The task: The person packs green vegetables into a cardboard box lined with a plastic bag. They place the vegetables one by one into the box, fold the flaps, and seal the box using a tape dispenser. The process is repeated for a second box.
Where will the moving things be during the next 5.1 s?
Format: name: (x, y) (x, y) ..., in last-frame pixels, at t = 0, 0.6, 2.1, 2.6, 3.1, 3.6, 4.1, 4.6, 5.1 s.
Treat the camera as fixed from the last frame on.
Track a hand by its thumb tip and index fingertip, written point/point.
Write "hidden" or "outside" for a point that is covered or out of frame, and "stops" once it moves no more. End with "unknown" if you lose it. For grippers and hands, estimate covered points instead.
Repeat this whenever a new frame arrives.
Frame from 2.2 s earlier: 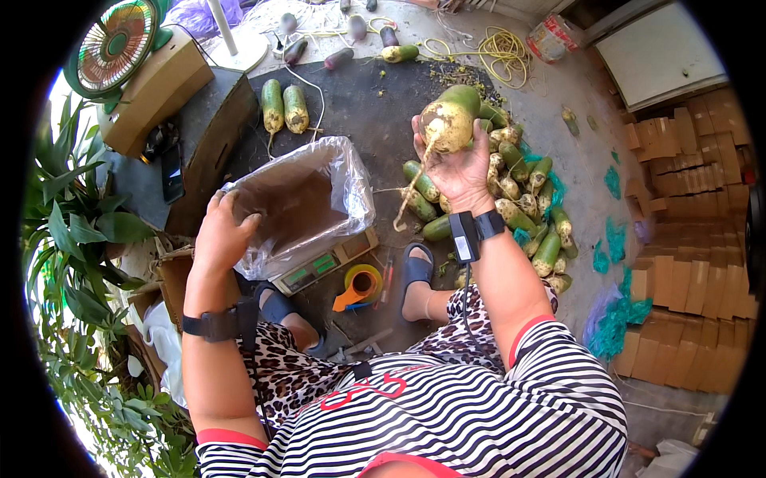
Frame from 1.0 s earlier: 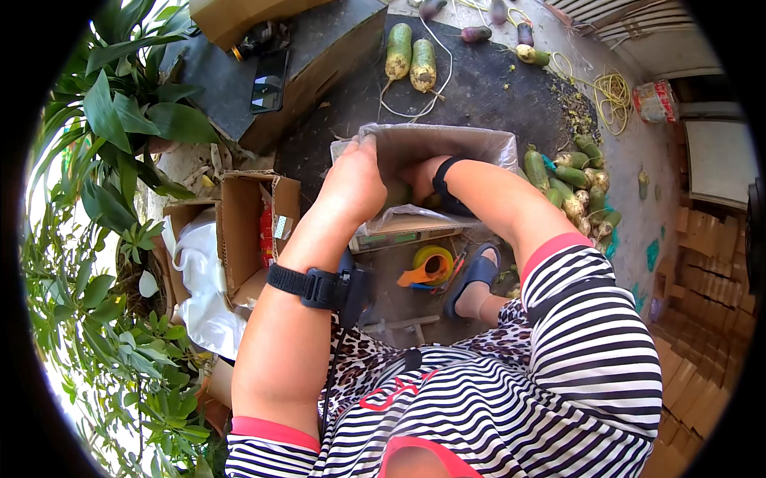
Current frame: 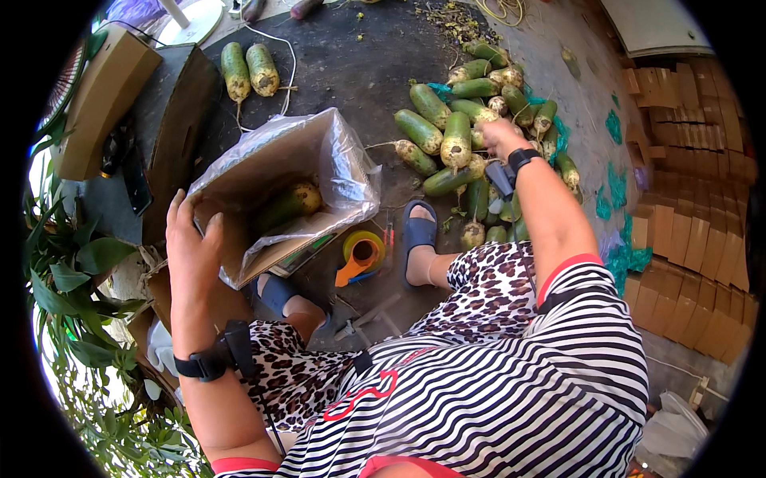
clear plastic liner bag: (299, 194) (289, 192) (271, 211) (274, 209) (273, 216) (270, 215) (270, 210) (270, 183) (272, 180)
green radish: (456, 140) (463, 141) (282, 184) (276, 188) (251, 207) (270, 192) (252, 201) hidden hidden
left hand: (213, 216)/(198, 194) (216, 221)/(198, 199) (216, 229)/(208, 197) stops
right hand: (474, 123)/(479, 128) (462, 134)/(460, 140) (309, 182)/(313, 169) (300, 184)/(311, 178) (264, 193)/(282, 183) (274, 186)/(293, 176) (274, 195)/(262, 182) (260, 206)/(259, 201) (262, 196)/(260, 192)

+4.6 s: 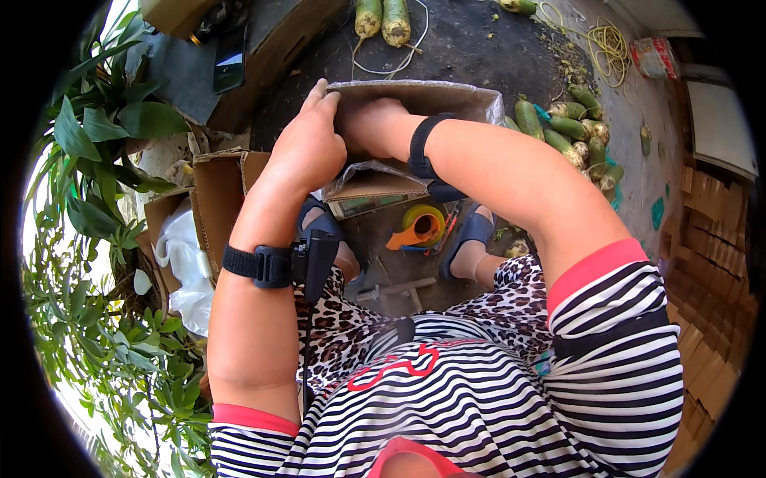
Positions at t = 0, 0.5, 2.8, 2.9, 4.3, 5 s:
cardboard packing box: (407, 137) (407, 142) (389, 131) (389, 131) (389, 131) (376, 130)
clear plastic liner bag: (416, 119) (419, 118) (428, 137) (428, 137) (428, 137) (401, 134)
large green radish: (523, 193) (523, 193) (523, 193) (523, 193) (514, 197) (665, 176)
left hand: (325, 137)/(332, 95) (325, 139)/(333, 97) (221, 133)/(227, 156) (220, 134)/(226, 156) (329, 143)/(325, 141) (358, 194)/(362, 186)
right hand: (361, 140)/(358, 134) (361, 132)/(357, 127) (627, 178)/(623, 177) (627, 177)/(623, 176) (519, 216)/(522, 194) (665, 204)/(654, 124)

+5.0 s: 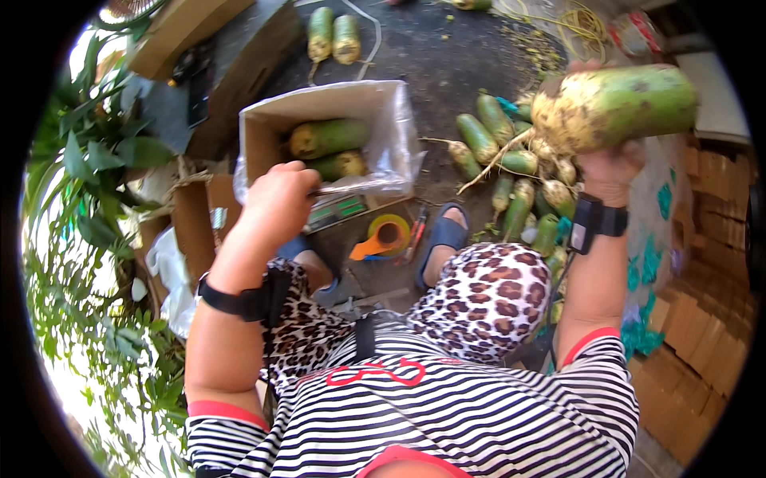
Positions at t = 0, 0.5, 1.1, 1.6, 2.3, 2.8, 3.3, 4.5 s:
cardboard packing box: (328, 141) (335, 137) (331, 143) (315, 150) stops
clear plastic liner bag: (349, 141) (334, 129) (355, 145) (337, 151) stops
large green radish: (614, 108) (300, 157) (321, 171) stops
green radish: (553, 203) (553, 203) (553, 203) (553, 203) (553, 203) (553, 203) (553, 203) (518, 174)
left hand: (307, 199)/(311, 192) (320, 203)/(326, 192) (312, 177)/(308, 167) (208, 138)/(210, 143) (223, 139)/(227, 143) (280, 161)/(277, 168) (280, 165)/(278, 170) (241, 152)/(245, 157)
right hand: (629, 146)/(594, 60) (339, 176)/(323, 147) (343, 120)/(348, 97) (545, 116)/(539, 127) (591, 148)/(586, 147) (494, 245)/(488, 251) (459, 272)/(457, 274) (507, 174)/(506, 161)

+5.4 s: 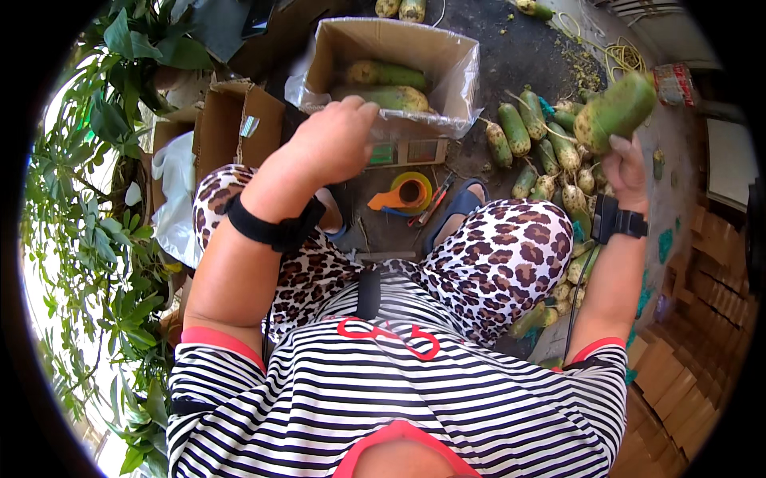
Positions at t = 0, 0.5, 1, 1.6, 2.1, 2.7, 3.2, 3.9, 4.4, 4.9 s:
cardboard packing box: (390, 76) (393, 78) (388, 88) (384, 95) (385, 78) stops
clear plastic liner bag: (401, 81) (386, 79) (406, 89) (394, 90) (399, 74) (406, 69) (369, 65) (376, 86) (382, 83) (388, 81)
green radish: (615, 112) (375, 75) (380, 67) (380, 67) (380, 67) (380, 67) hidden hidden hidden hidden
left hand: (363, 145)/(369, 110) (365, 155)/(375, 122) (358, 104)/(363, 83) (295, 46)/(290, 56) (298, 67)/(315, 80) (319, 16)/(332, 24) (333, 30)/(361, 23) (322, 65)/(309, 65) (312, 28)/(311, 42) (383, 10)/(409, 36)
right hand: (614, 135)/(603, 102) (392, 92)/(397, 70) (483, 52)/(479, 46) (522, 134)/(537, 129) (476, 98)/(462, 108) (515, 41)/(497, 50) (361, 3)/(336, 27) (430, 111)/(432, 107) (429, 91)/(425, 97) (386, 64)/(384, 65)

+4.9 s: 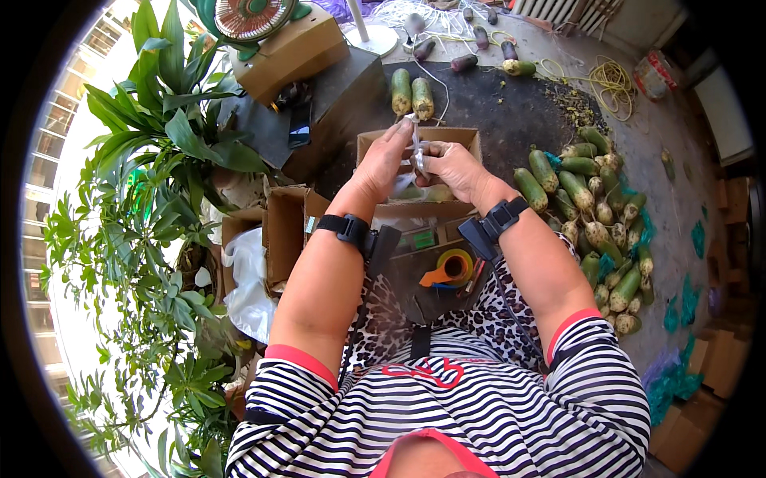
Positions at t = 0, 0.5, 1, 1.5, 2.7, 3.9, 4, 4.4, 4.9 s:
left hand: (402, 120)/(425, 135) (425, 165)/(429, 155) (409, 175)/(393, 184) (390, 192)/(390, 191) (319, 234)/(322, 220) (438, 158)/(439, 147) (428, 167)/(426, 151) (365, 173)/(362, 171) (400, 209)/(395, 187)
right hand: (413, 161)/(412, 162) (426, 145)/(425, 154) (466, 160)/(474, 152) (474, 156)/(475, 142) (438, 199)/(445, 196) (485, 163)/(485, 154) (485, 175)/(485, 167) (464, 182)/(467, 181) (452, 202)/(451, 187)

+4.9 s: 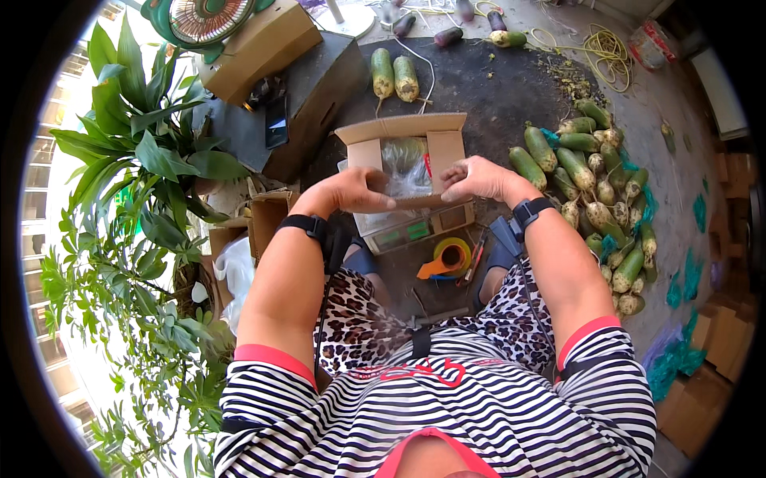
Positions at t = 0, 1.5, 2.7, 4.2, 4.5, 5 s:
orange and blue tape dispenser: (446, 259) (446, 259) (446, 259) (447, 259) (442, 247) (475, 121)
left hand: (389, 209)/(382, 183) (403, 169)/(381, 153) (404, 175)/(374, 158) (422, 207)/(408, 182) stops
right hand: (446, 198)/(444, 178) (424, 141)/(453, 125) (418, 175)/(443, 146) (453, 274)/(454, 270) (455, 244)/(462, 238) (488, 111)/(501, 109)

